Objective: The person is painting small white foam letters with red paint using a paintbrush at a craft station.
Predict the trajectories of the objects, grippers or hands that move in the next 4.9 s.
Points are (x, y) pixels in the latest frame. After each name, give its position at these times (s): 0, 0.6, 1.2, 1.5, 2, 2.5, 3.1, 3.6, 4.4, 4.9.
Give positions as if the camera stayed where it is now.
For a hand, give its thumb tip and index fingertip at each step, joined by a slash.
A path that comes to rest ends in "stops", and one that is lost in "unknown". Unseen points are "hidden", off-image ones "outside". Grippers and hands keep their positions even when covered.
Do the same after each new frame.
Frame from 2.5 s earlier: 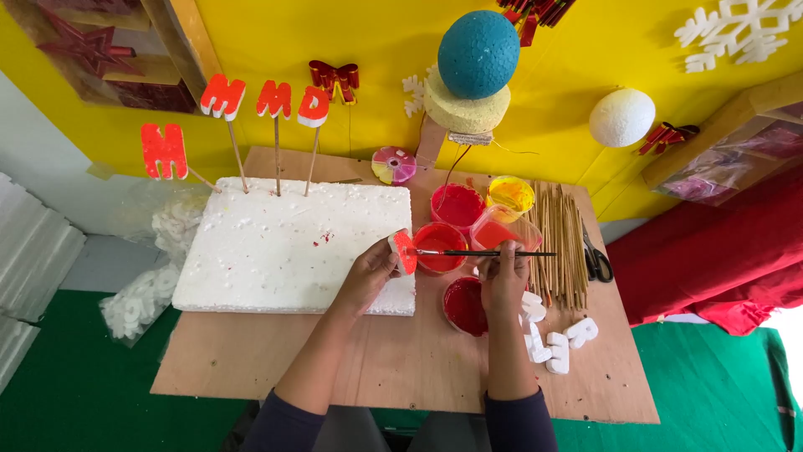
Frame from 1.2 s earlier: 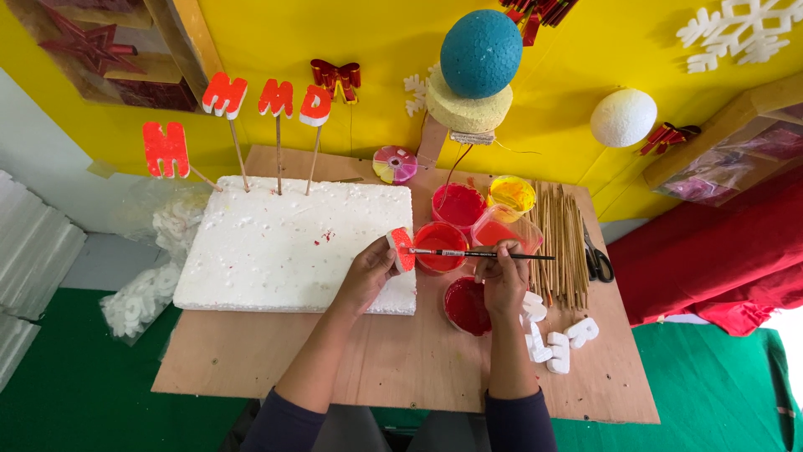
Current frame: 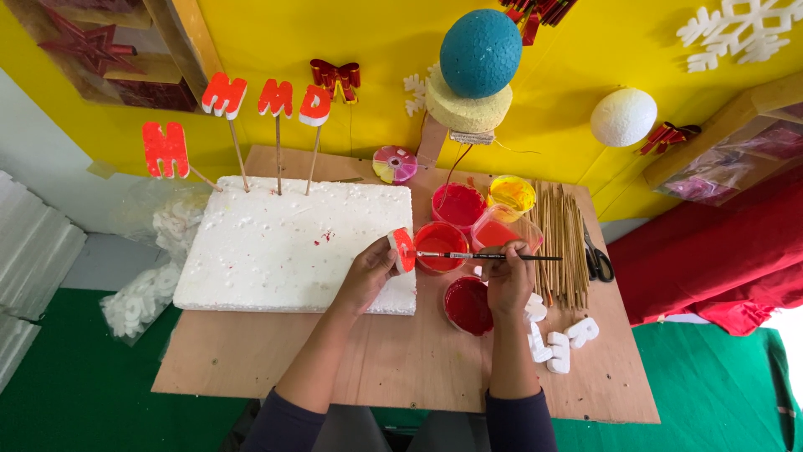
black-handled paintbrush: (486, 256) (490, 254) (491, 253) (478, 250) (491, 254) (483, 256) (493, 250) (489, 248) (504, 250) (490, 254)
right hand: (513, 250)/(509, 251) (518, 251)/(514, 251) (518, 249)/(513, 251) (505, 249)/(501, 250) (519, 247)/(515, 249) (512, 243)/(509, 246) (508, 239)/(502, 242) (499, 239)/(494, 244) (533, 244)/(523, 247) (524, 245)/(514, 249)

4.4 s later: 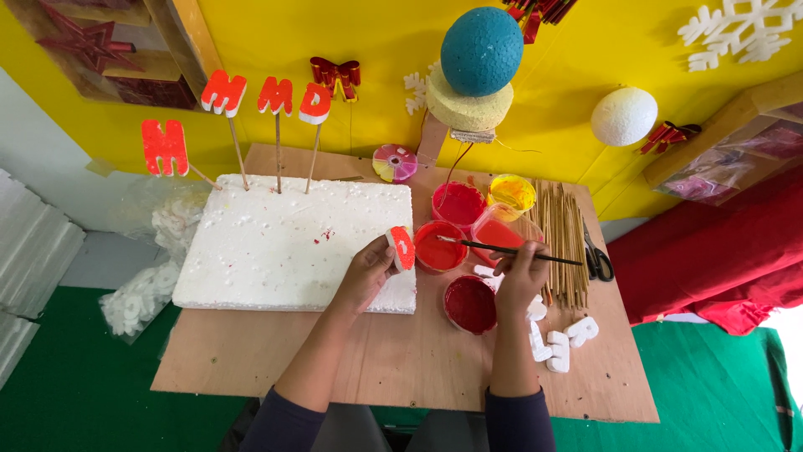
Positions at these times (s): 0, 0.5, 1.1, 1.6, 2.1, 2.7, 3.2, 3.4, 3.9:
black-handled paintbrush: (504, 250) (490, 254) stops

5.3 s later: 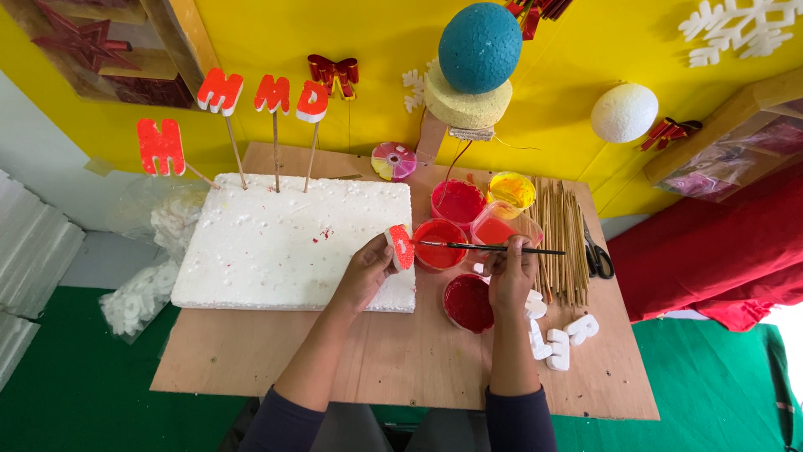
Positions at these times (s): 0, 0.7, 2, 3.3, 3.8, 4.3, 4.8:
right hand: (521, 240)/(512, 243) (513, 244)/(504, 247) (515, 246)/(505, 249) (525, 242)/(513, 247) (517, 245)/(505, 246) (508, 243)/(495, 245) (513, 242)/(498, 246)

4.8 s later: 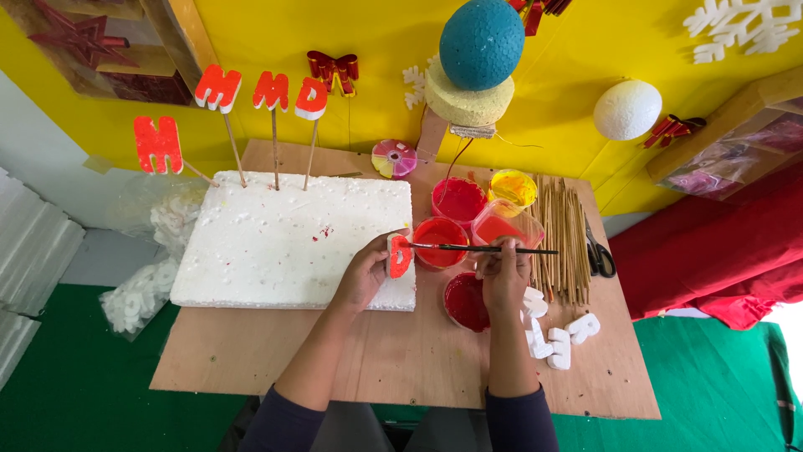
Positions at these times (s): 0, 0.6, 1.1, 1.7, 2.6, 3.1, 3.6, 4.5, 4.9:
black-handled paintbrush: (481, 249) (482, 252) (485, 252) (491, 245) (500, 245) (484, 252) stops
right hand: (515, 240)/(499, 244) (515, 239)/(500, 245) (518, 240)/(503, 247) (508, 234)/(495, 244) (531, 240)/(516, 244) (520, 242)/(506, 247) (521, 243)/(505, 247) (515, 242)/(498, 247) (513, 241)/(496, 248)

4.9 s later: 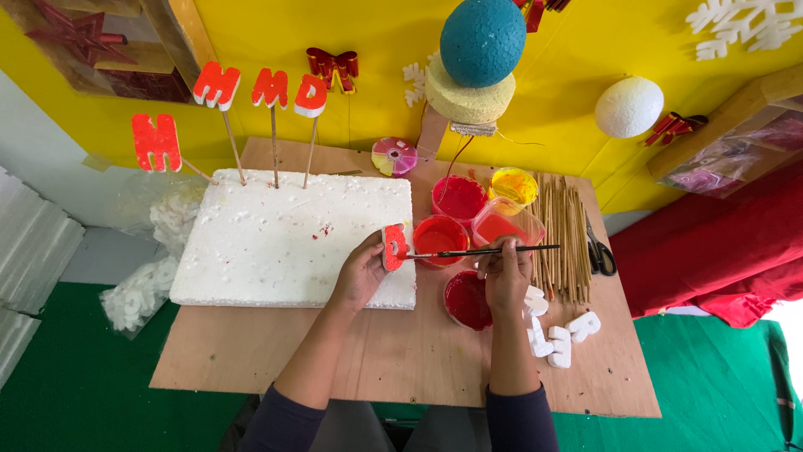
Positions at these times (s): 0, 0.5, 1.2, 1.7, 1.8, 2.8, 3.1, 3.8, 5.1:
black-handled paintbrush: (479, 252) (479, 250) (477, 248) (476, 249) (476, 248) (477, 250) (479, 249) (488, 244) (468, 234)
right hand: (514, 241)/(497, 247) (516, 240)/(499, 246) (510, 236)/(493, 242) (509, 235)/(491, 242) (509, 234)/(492, 239) (510, 237)/(493, 244) (510, 236)/(494, 243) (521, 236)/(505, 241) (469, 246)/(462, 228)

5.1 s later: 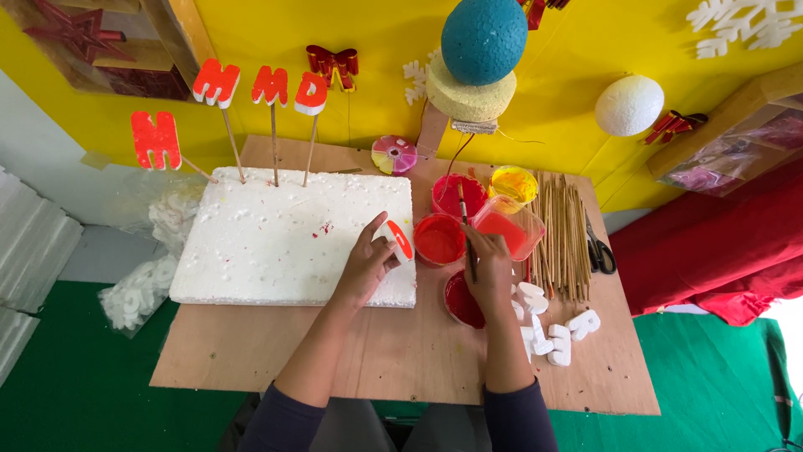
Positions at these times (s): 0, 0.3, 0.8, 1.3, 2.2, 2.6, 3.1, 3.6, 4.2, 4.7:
red and white foam letter D: (395, 240) (397, 242) (394, 242) (398, 248) (398, 242) (392, 238) (360, 221) (347, 220) stops
black-handled paintbrush: (467, 234) (455, 237) (449, 238) stops
wooden skewer: hidden hidden hidden hidden hidden hidden (458, 248) (381, 285) stops
left hand: (396, 243)/(385, 215) (397, 247)/(384, 216) (391, 246)/(382, 217) (400, 252)/(384, 214) (396, 245)/(384, 214) (389, 240)/(381, 213) (347, 219)/(354, 211) (334, 219)/(336, 209) (334, 218)/(340, 216) (334, 217)/(337, 206)
right hand: (468, 245)/(461, 228) (472, 258)/(454, 234) (490, 243)/(480, 226) (556, 264)/(564, 261) (545, 250)/(556, 250) (564, 248)/(571, 248) (458, 260)/(453, 259) (380, 278)/(379, 291) stops

